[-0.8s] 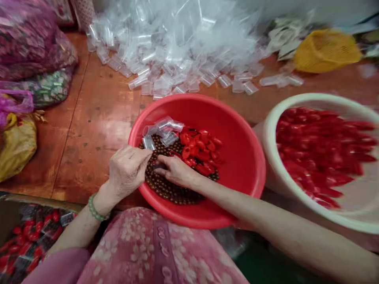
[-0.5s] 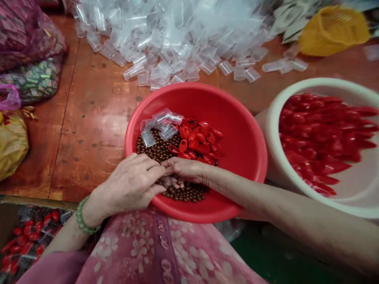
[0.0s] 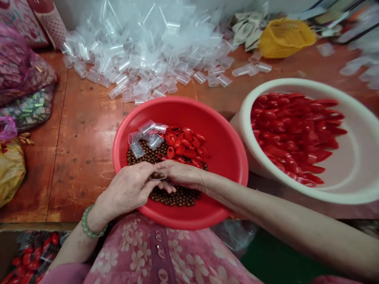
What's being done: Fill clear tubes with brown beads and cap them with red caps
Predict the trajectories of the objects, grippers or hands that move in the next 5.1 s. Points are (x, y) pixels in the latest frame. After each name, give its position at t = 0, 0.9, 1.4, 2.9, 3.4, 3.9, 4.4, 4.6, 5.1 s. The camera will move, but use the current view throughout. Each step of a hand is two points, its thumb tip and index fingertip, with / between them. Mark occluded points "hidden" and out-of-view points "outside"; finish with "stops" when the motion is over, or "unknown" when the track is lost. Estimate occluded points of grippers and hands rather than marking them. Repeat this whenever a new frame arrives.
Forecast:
clear plastic tube: (158, 177) (147, 165) (151, 165) (138, 152) (149, 163) (145, 154) (139, 148) (142, 153) (143, 152)
red plastic cap: hidden hidden hidden (158, 157) (166, 173) (173, 160) (175, 147) (173, 147) hidden
left hand: (157, 181)/(162, 175) (156, 173)/(160, 164) (162, 169)/(161, 163) (157, 152)/(154, 153) (172, 170)/(171, 167) (160, 169)/(166, 149) (153, 156)/(159, 136) (158, 162)/(165, 146) (160, 161)/(162, 148)
right hand: (151, 179)/(155, 182) (185, 142)/(171, 141) (173, 155)/(172, 157) (166, 168)/(161, 168) (169, 169)/(161, 162) (166, 163)/(166, 164) (169, 151)/(166, 138) (170, 151)/(168, 144) (162, 163)/(158, 168)

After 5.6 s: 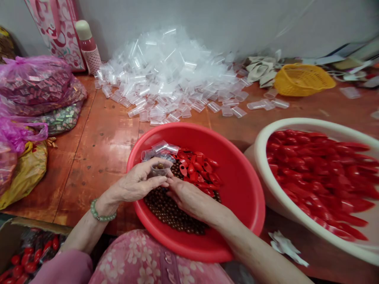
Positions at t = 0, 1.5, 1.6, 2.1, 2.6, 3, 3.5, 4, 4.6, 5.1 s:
clear plastic tube: (160, 170) (160, 168) (161, 168) (162, 166) (161, 165) (163, 167) (163, 170) (160, 167) (165, 168) (147, 175)
red plastic cap: hidden hidden hidden hidden hidden (195, 155) (179, 156) (167, 157) (167, 156) (147, 163)
left hand: (169, 179)/(175, 169) (174, 177)/(174, 171) (174, 177)/(174, 171) (171, 173)/(174, 167) (172, 173)/(174, 166) (173, 177)/(177, 168) (173, 183)/(176, 175) (169, 180)/(172, 172) (171, 181)/(177, 171) (156, 181)/(160, 173)
right hand: (169, 192)/(161, 189) (178, 162)/(170, 169) (182, 163)/(176, 172) (180, 163)/(172, 167) (180, 167)/(167, 161) (187, 152)/(187, 143) (162, 152)/(160, 148) (159, 170)/(160, 147) (159, 174)/(161, 148) (153, 186)/(153, 148)

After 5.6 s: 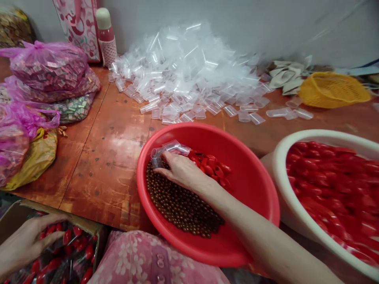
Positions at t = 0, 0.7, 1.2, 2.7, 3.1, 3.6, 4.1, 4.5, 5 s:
clear plastic tube: (158, 162) (167, 186) (176, 208) (176, 168) (172, 162) (170, 164) (167, 162) stops
left hand: (69, 220)/(78, 211) (151, 183)/(159, 183) (172, 215)/(176, 199) (179, 176)/(183, 168) (180, 173)/(180, 164) (180, 172)/(179, 163) (178, 171)/(177, 163) (178, 169)/(171, 163) (183, 169)/(176, 164)
right hand: (158, 169)/(161, 163) (163, 194)/(166, 192) (172, 199)/(172, 199) (205, 170)/(196, 164) (220, 160)/(209, 156) (180, 175)/(185, 169) (191, 175)/(184, 171) (188, 174)/(188, 169) (180, 176)/(179, 161)

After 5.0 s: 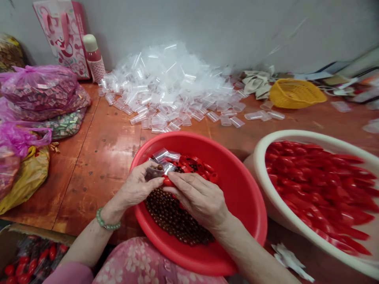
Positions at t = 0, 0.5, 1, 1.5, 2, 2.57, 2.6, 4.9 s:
red plastic cap: (168, 181) (165, 178) (169, 173) (173, 167) (173, 165) (159, 167) (158, 167) hidden
left hand: (171, 180)/(164, 174) (167, 179)/(165, 172) (170, 185)/(169, 179) (169, 185)/(170, 181) (169, 183)/(174, 177) (167, 182)/(167, 182) (166, 181)/(166, 183) (70, 254)/(74, 250)
right hand: (170, 186)/(166, 173) (169, 183)/(159, 165) (175, 170)/(164, 165) (181, 172)/(167, 164) (180, 168)/(170, 161) (159, 177)/(159, 164) (156, 180)/(158, 163) (166, 177)/(169, 167)

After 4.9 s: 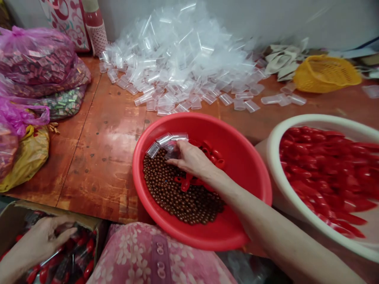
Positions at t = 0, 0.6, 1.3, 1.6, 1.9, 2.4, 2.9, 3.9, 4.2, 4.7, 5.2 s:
clear plastic tube: (171, 148) (174, 152) (159, 176) (156, 177) (157, 177) (161, 178) (166, 179) (175, 164) (177, 165) (174, 169) (177, 164)
left hand: (75, 228)/(78, 225) (146, 189)/(150, 184) (148, 178)/(154, 177) (148, 179)/(153, 177) (149, 180)/(154, 178) (151, 183)/(157, 180) (167, 191)/(169, 157) (186, 176)/(188, 167) (187, 174)/(189, 163) (190, 176)/(192, 168) (186, 174)/(189, 168)
right hand: (169, 160)/(174, 150) (175, 157)/(168, 152) (165, 184)/(161, 172) (160, 183)/(159, 179) (177, 165)/(174, 168) (167, 193)/(152, 192) (169, 190)/(156, 178) (189, 178)/(184, 159) (187, 179)/(179, 159) (181, 174)/(190, 172) (187, 179)/(204, 181)

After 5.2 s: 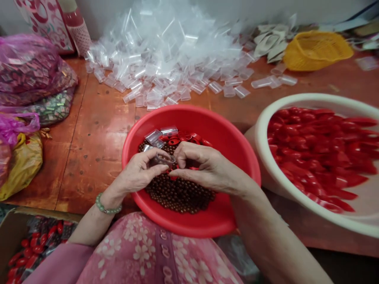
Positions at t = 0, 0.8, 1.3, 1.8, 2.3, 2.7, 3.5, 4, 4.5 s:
clear plastic tube: (162, 160) (156, 157) (154, 155) (158, 155) (154, 158) (155, 159) (153, 160) (155, 160) (154, 164)
red plastic cap: hidden hidden hidden (179, 141) (158, 149) (159, 152) (161, 155) (156, 148) (156, 151)
left hand: (170, 169)/(173, 164) (168, 163)/(168, 157) (166, 163)/(164, 153) (168, 167)/(169, 155) (164, 164)/(166, 160) (166, 164)/(169, 162) (168, 159)/(171, 165) (165, 156)/(170, 159) (165, 158)/(174, 159)
right hand: (171, 174)/(187, 174) (172, 179)/(166, 173) (165, 172)/(164, 175) (178, 146)/(171, 132) (163, 155)/(155, 153) (165, 157)/(156, 157) (179, 149)/(182, 141) (150, 168)/(152, 138) (152, 169)/(149, 141)

